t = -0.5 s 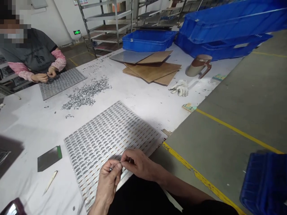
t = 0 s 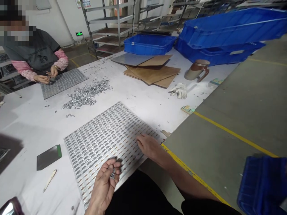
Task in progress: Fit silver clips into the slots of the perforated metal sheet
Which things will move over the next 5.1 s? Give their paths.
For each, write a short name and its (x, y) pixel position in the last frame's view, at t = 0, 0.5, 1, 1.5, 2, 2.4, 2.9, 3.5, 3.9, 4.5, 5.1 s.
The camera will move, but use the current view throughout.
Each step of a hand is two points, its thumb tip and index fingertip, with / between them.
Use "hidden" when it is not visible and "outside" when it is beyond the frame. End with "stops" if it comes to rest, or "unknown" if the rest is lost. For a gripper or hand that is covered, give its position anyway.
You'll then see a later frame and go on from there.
handful of silver clips: (113, 173) (113, 174) (110, 173) (123, 166) (119, 166) (118, 168) (124, 161) (120, 164) (125, 166) (119, 168) (116, 175)
left hand: (114, 164)/(114, 161) (116, 164)/(116, 162) (112, 165)/(113, 163) (125, 156)/(127, 159) (120, 157)/(120, 157) (120, 158)/(119, 159) (124, 153)/(126, 153) (122, 157)/(123, 152) (127, 157)/(125, 160) (121, 157)/(120, 160) (118, 166)/(117, 165)
right hand: (139, 142)/(136, 144) (133, 132)/(132, 133) (131, 130)/(130, 129) (129, 157)/(127, 158) (135, 128)/(135, 130) (135, 128)/(134, 125) (138, 134)/(137, 138) (138, 125)/(138, 121) (131, 159)/(129, 161) (143, 120)/(141, 123) (135, 140)/(134, 142)

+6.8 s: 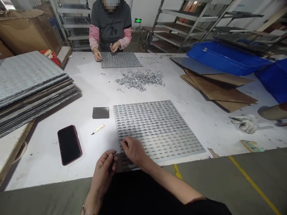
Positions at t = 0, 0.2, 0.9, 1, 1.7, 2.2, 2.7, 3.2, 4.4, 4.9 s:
handful of silver clips: (111, 164) (111, 165) (114, 156) (113, 157) (127, 157) (128, 157) (124, 155) hidden hidden hidden
left hand: (113, 153)/(114, 152) (115, 154)/(115, 154) (119, 151)/(119, 147) (118, 151)/(117, 148) (127, 151)/(127, 152) (129, 150)/(128, 155) (127, 149)/(127, 147) (122, 148)/(123, 152) (124, 147)/(125, 148) (124, 149)/(126, 151)
right hand: (123, 142)/(124, 145) (123, 142)/(123, 142) (130, 141)/(130, 144) (129, 141)/(129, 144) (134, 155)/(130, 154) (133, 153)/(130, 153) (139, 141)/(138, 147) (134, 139)/(136, 144) (139, 139)/(138, 141) (139, 138)/(139, 140)

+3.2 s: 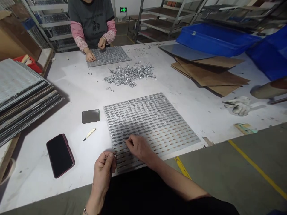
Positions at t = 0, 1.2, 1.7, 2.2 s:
right hand: (127, 140)/(129, 145) (131, 139)/(131, 142) (132, 138)/(132, 140) (131, 138)/(131, 138)

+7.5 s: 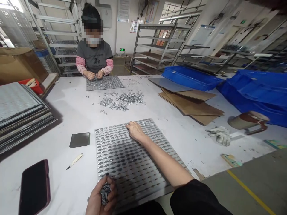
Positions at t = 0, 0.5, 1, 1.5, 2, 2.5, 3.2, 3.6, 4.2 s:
handful of silver clips: (105, 193) (116, 207) outside outside outside outside (108, 212) (115, 205) (124, 196)
left hand: (109, 176)/(108, 183) (113, 177)/(119, 188) (124, 198)/(125, 204) (119, 196)/(120, 202) (122, 199)/(123, 204) (119, 200)/(121, 199) (113, 193)/(116, 194) unknown
right hand: (130, 128)/(127, 130) (115, 204)/(117, 201) (129, 196)/(126, 198) (130, 202)/(122, 202) (130, 172)/(128, 174) (127, 167)/(126, 170) (122, 134)/(117, 133) (120, 134)/(117, 134) (136, 190)/(135, 194)

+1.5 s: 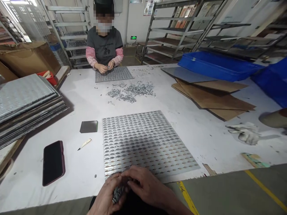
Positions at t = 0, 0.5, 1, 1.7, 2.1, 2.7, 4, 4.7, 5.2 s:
handful of silver clips: (117, 193) (117, 193) (115, 189) (111, 186) (117, 182) (126, 176) (127, 170) (128, 182) (125, 182)
left hand: (121, 175)/(123, 181) (124, 178)/(124, 182) (122, 178)/(123, 178) (116, 172)/(119, 174) unknown
right hand: (131, 181)/(124, 181) (133, 158)/(132, 159) (131, 153)/(130, 156) (127, 124)/(123, 123) (126, 123)/(123, 124) (137, 173)/(137, 176) (139, 169)/(139, 173) (147, 153)/(144, 153) (143, 150)/(143, 153)

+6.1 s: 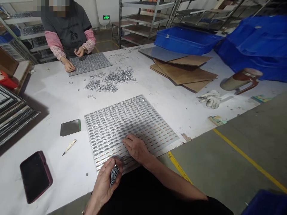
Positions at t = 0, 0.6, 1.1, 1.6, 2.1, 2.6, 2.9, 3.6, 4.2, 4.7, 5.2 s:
handful of silver clips: (114, 173) (122, 170) (130, 168) (123, 169) (121, 168) (121, 164) (130, 169) (126, 167) (130, 157) (128, 163) (133, 158)
left hand: (114, 159)/(120, 166) (115, 153)/(123, 154) (133, 155)/(133, 164) (125, 156)/(129, 155) (124, 157)/(125, 161) (126, 155)/(124, 157) (134, 156)/(134, 158) (132, 156)/(131, 154) (135, 151)/(134, 149) (136, 154)/(134, 158) (140, 151)/(136, 154)
right hand: (125, 142)/(123, 145) (124, 162)/(119, 161) (136, 157)/(134, 160) (134, 135)/(134, 137) (130, 139)/(130, 142) (132, 148)/(128, 146) (139, 154)/(139, 157) (139, 137)/(139, 136) (142, 145)/(142, 149) (143, 130)/(143, 129) (142, 154)/(141, 154)

